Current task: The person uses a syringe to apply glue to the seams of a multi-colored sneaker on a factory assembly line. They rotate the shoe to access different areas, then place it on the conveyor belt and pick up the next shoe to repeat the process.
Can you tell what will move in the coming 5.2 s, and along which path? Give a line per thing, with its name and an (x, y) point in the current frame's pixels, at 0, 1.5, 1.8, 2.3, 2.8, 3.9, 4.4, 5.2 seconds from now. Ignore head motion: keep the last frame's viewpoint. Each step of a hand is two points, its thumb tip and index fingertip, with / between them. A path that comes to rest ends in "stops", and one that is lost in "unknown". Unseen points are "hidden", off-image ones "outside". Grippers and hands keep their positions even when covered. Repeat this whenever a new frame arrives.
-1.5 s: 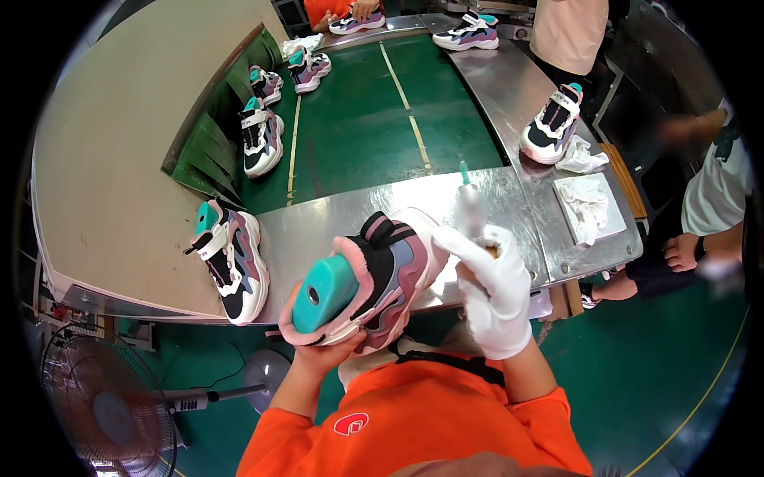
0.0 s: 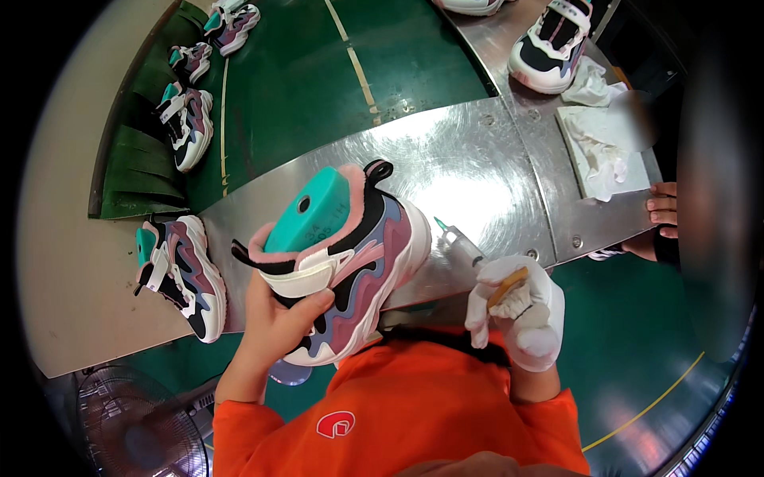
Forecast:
multi-colored sneaker with teal last: (338, 265) (330, 268) (319, 266) (315, 281) (317, 279) (342, 295) (379, 287) (379, 287)
glue syringe with green tip: (463, 247) (527, 207) (547, 201) (552, 187) (578, 196) (610, 193) (577, 239) (497, 278)
left hand: (327, 295)/(293, 232) (332, 314)/(266, 259) (327, 320)/(271, 264) (332, 328)/(278, 275) (316, 325)/(265, 256) (317, 316)/(314, 305) (344, 306)/(356, 288) (346, 310)/(347, 295)
right hand: (504, 341)/(481, 271) (545, 324)/(538, 234) (502, 308)/(541, 227) (519, 376)/(558, 198) (529, 303)/(577, 213) (557, 261)/(594, 213) (567, 294)/(574, 249) (558, 356)/(530, 300)

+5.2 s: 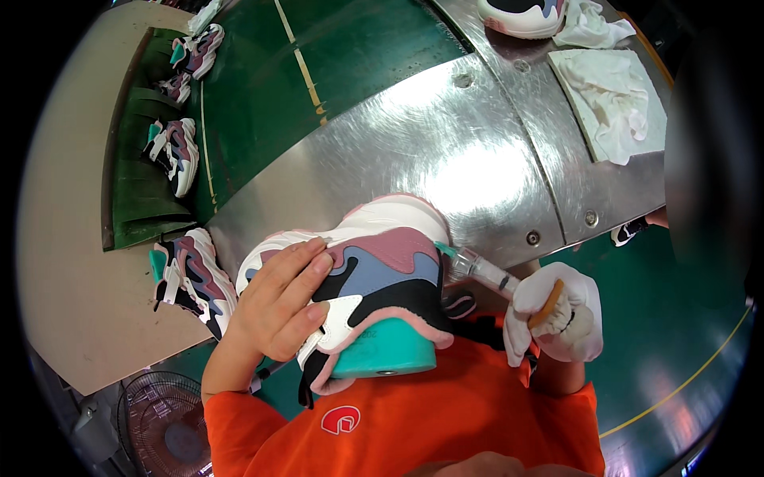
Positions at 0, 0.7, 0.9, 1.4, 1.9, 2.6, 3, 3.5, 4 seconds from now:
multi-colored sneaker with teal last: (352, 286) (351, 271) (353, 278) (352, 287) (342, 251) (334, 232) (341, 224) (344, 207) (365, 200)
glue syringe with green tip: (481, 270) (498, 182) (465, 172) (464, 185) (517, 174) (497, 178) (490, 170) (500, 148) (489, 68)
left hand: (322, 312)/(316, 298) (310, 297)/(316, 266) (316, 300)/(324, 270) (322, 308)/(328, 293) (320, 292)/(313, 235) (305, 273)/(261, 183) (303, 262)/(280, 172) (306, 234)/(299, 149) (330, 225)/(318, 147)
right hand: (559, 362)/(520, 297) (486, 269)/(480, 236) (467, 252)/(445, 222) (478, 260)/(445, 235) (487, 254)/(477, 233) (477, 252)/(458, 226) (477, 241)/(456, 212) (466, 224)/(458, 200) (484, 132)/(506, 89)

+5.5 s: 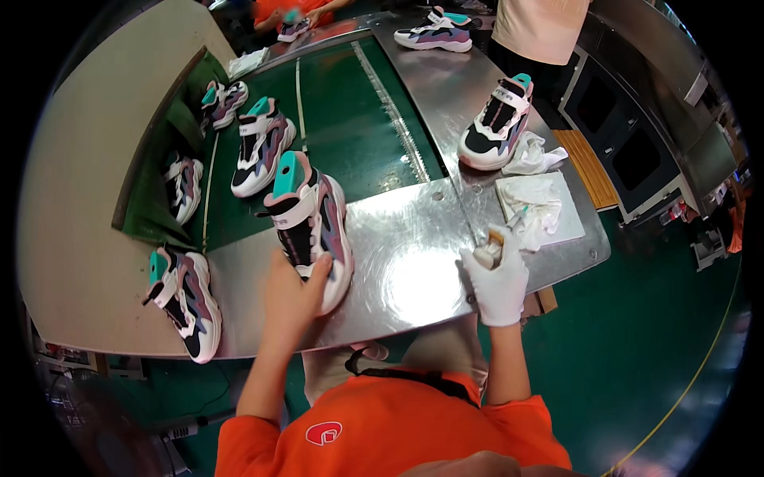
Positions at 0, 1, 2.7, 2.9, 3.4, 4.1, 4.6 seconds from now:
multi-colored sneaker with teal last: (310, 233) (285, 314) (302, 308) (303, 307) (305, 306) (314, 303) (336, 307)
glue syringe with green tip: (511, 224) (303, 282) (327, 274) (334, 273) (362, 273) (387, 272) (427, 280)
left hand: (333, 263)/(300, 242) (305, 356)/(308, 341) (301, 344)/(309, 333) (304, 340)/(308, 332) (302, 340)/(305, 331) (295, 339)/(301, 328) (302, 342)/(300, 334)
right hand: (465, 253)/(491, 231) (346, 290)/(334, 283) (332, 254)/(364, 269) (337, 248)/(375, 270) (388, 252)/(406, 270) (438, 267)/(431, 272) (502, 290)/(456, 285)

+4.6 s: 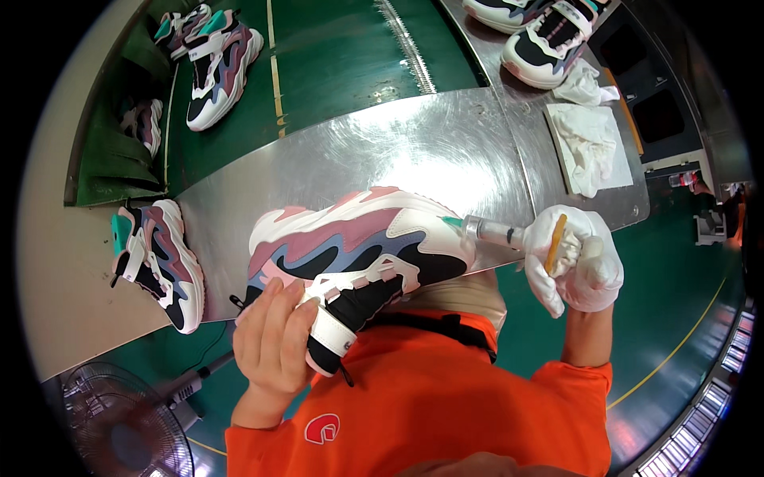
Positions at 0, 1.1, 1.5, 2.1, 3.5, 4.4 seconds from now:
multi-colored sneaker with teal last: (356, 262) (370, 245) (378, 219) (393, 208) (247, 253) (282, 208)
glue syringe with green tip: (492, 233) (501, 261) (476, 256) (476, 256) (300, 140) (296, 152)
left hand: (309, 309)/(306, 301) (338, 298)/(310, 265) (327, 268)/(307, 204) (313, 298)/(348, 155) (234, 175)/(259, 104) (196, 154)/(226, 125)
right hand: (603, 273)/(523, 240) (510, 357)/(505, 296) (457, 355)/(465, 301) (448, 344)/(462, 300) (591, 385)/(405, 153) (392, 202)/(337, 165)

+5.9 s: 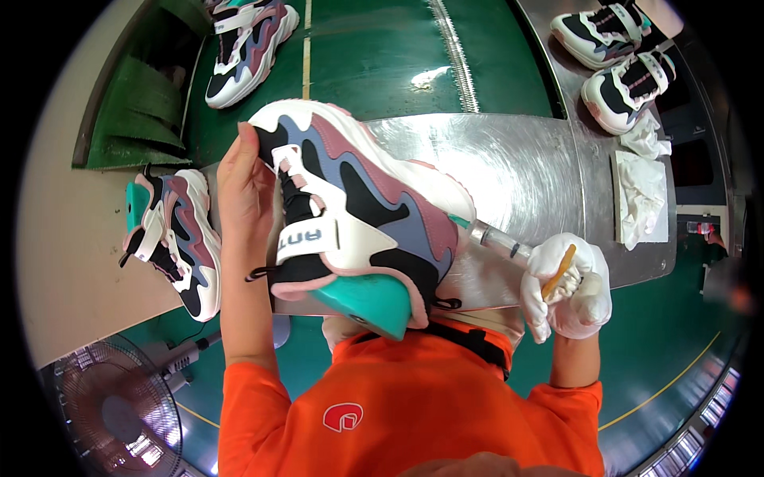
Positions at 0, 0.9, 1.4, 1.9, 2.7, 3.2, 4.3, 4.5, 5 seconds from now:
multi-colored sneaker with teal last: (358, 215) (333, 195) (312, 217) (326, 232) (349, 240) (387, 242) (390, 231) (380, 179) (335, 25)
glue syringe with green tip: (498, 241) (494, 238) (485, 228) (482, 231) (489, 250) (539, 251) (652, 69) (665, 147) (625, 216)
left hand: (243, 126)/(274, 123) (281, 182)/(279, 164) (245, 224)/(252, 215) (273, 280)/(281, 258) (320, 325)/(339, 317) (379, 294)/(353, 230) (364, 282)/(327, 213) (341, 196)/(326, 149) (345, 8)/outside
right hand: (594, 316)/(532, 264) (527, 329)/(523, 266) (510, 319)/(505, 260) (498, 332)/(499, 263) (488, 336)/(488, 274) (507, 340)/(534, 279) (664, 179)/(627, 76) (641, 193)/(673, 144) (577, 237)/(609, 218)

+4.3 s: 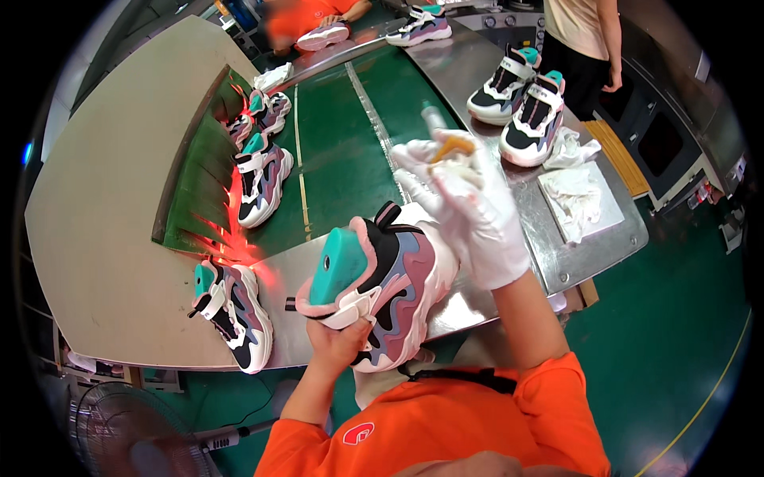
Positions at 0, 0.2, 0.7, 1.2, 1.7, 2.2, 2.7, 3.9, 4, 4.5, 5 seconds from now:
multi-colored sneaker with teal last: (380, 286) (368, 255) (327, 159) (320, 152) stops
multi-colored sneaker with teal last: (503, 87) (503, 87) (503, 87) (508, 81) (399, 259) (379, 294) (334, 316) (348, 315) (346, 314) (350, 312) (352, 310)
glue syringe with green tip: (436, 126) (509, 150) (565, 221) (560, 220) (558, 220) (555, 221) (337, 280) (334, 278) (337, 277) (365, 269) (397, 261)
left hand: (364, 318)/(336, 277) (343, 265)/(331, 240) (331, 146)/(311, 141) (503, 98)/(481, 84) (383, 280)/(354, 248) (358, 306)/(352, 257) (348, 352)/(348, 340) (350, 349)/(347, 338) (349, 347)/(348, 336) (351, 342)/(347, 334) (345, 343)/(346, 331)
right hand: (452, 172)/(443, 135) (499, 188)/(522, 143) (528, 256)/(555, 230) (518, 251)/(538, 231) (517, 246)/(534, 229) (536, 253)/(551, 233) (385, 268)/(365, 276) (343, 267)/(362, 273) (349, 266)/(363, 271) (381, 248)/(396, 262) (437, 240)/(428, 252)

